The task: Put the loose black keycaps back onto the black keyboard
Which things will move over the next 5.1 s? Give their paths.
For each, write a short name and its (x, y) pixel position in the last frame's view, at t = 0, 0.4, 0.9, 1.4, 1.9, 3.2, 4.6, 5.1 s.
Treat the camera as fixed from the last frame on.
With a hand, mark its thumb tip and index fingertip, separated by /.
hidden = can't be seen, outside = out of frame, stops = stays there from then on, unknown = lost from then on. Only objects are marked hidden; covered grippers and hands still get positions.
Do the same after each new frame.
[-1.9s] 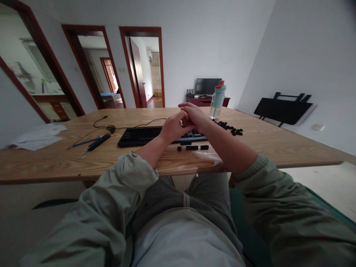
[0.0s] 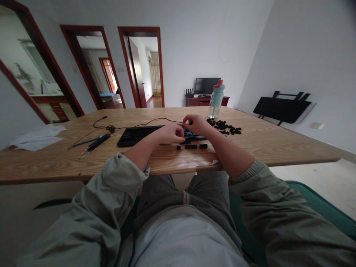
small black keycap: (191, 122) (191, 122) (190, 122) (190, 123) (190, 123) (190, 124) (180, 122) (179, 121)
small black keycap: (182, 136) (183, 146) stops
left hand: (182, 140)/(182, 140) (183, 146)/(181, 146) (184, 148)/(181, 148) (184, 148)/(181, 148) (185, 147)/(181, 148) (178, 147)/(179, 147) (180, 122)/(178, 125) (180, 122)/(180, 123)

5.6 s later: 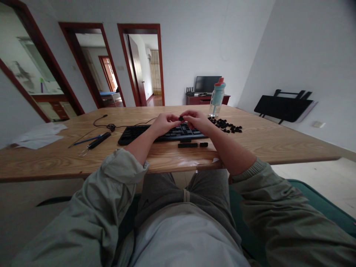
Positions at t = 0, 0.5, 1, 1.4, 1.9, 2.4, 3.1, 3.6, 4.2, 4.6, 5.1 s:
small black keycap: (181, 119) (181, 121) (197, 113) (239, 128) hidden hidden hidden hidden hidden hidden hidden
left hand: (183, 123)/(180, 122) (183, 124)/(180, 123) (180, 124)/(179, 125) (177, 124)/(177, 125) (178, 127)/(177, 128) stops
right hand: (183, 118)/(181, 118) (181, 122)/(182, 121) (198, 116)/(200, 116) (235, 126)/(239, 129) (233, 131)/(235, 132) (230, 125)/(230, 128) (229, 123)/(228, 128) (230, 130)/(231, 131) (228, 125)/(228, 129) (229, 123)/(228, 128) (229, 127)/(231, 132)

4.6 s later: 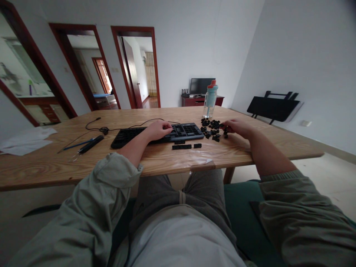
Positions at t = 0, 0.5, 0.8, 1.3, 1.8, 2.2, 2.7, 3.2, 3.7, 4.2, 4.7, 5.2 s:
small black keycap: hidden hidden hidden hidden hidden (223, 125) (220, 123) (193, 139) (192, 142) (193, 145) (194, 145) (195, 142)
left hand: (172, 130)/(172, 132) (173, 130)/(172, 132) (173, 130)/(172, 132) (173, 131)/(172, 132) (173, 131)/(172, 132) (173, 131)/(172, 132) (172, 131)/(172, 132) (160, 125)/(160, 125) stops
right hand: (222, 124)/(221, 129) (222, 128)/(224, 133) (222, 130)/(222, 133) (228, 132)/(228, 132) (228, 126)/(226, 127) (225, 124)/(223, 125) (221, 125)/(220, 123) (193, 141)/(195, 140) (193, 144)/(192, 141) (194, 145)/(192, 143) (195, 145)/(194, 145) (195, 142)/(194, 143)

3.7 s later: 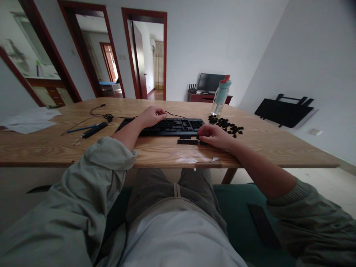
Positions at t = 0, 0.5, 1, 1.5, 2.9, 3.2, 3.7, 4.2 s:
left hand: (167, 117)/(166, 118) (166, 117)/(166, 118) (166, 118)/(166, 118) (167, 118)/(166, 119) (167, 118)/(166, 119) (167, 118)/(166, 119) (167, 119)/(166, 119) (172, 160)/(176, 159)
right hand: (199, 139)/(199, 136) (201, 140)/(199, 138) (201, 141)/(200, 141) (201, 137)/(200, 138) (206, 142)/(203, 143) (210, 141)/(207, 142) (210, 143)/(207, 143) (234, 188)/(224, 186)

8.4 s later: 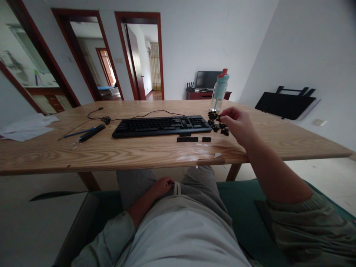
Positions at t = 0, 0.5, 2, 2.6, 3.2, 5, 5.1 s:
small black keycap: (219, 117) (213, 138) stops
small black keycap: (245, 128) (245, 128) (245, 128) (224, 135) (222, 136) (175, 140) (175, 139)
left hand: (171, 186)/(174, 186) (171, 186)/(173, 185) (168, 181)/(170, 180) (168, 182)/(170, 182) (168, 182)/(171, 182) (174, 140)/(173, 140) (174, 140)/(173, 141)
right hand: (218, 119)/(215, 117) (216, 138)/(214, 138) (251, 131)/(249, 127) (228, 133)/(221, 131) (224, 137)/(216, 133) (209, 153)/(205, 151) (208, 153)/(205, 152)

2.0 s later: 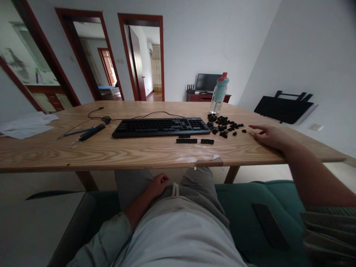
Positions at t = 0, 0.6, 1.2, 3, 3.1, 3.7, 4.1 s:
small black keycap: (244, 131) (222, 137) (220, 138) (174, 141) stops
left hand: (166, 182)/(169, 181) (166, 183)/(168, 183) (167, 183)/(169, 183) (173, 141)/(172, 141) (174, 141)/(172, 142) (174, 142)/(173, 141) (172, 140)/(173, 139)
right hand: (249, 134)/(247, 130) (226, 135)/(219, 134) (222, 139)/(214, 136) (207, 155)/(204, 153) (207, 154)/(203, 154) unknown

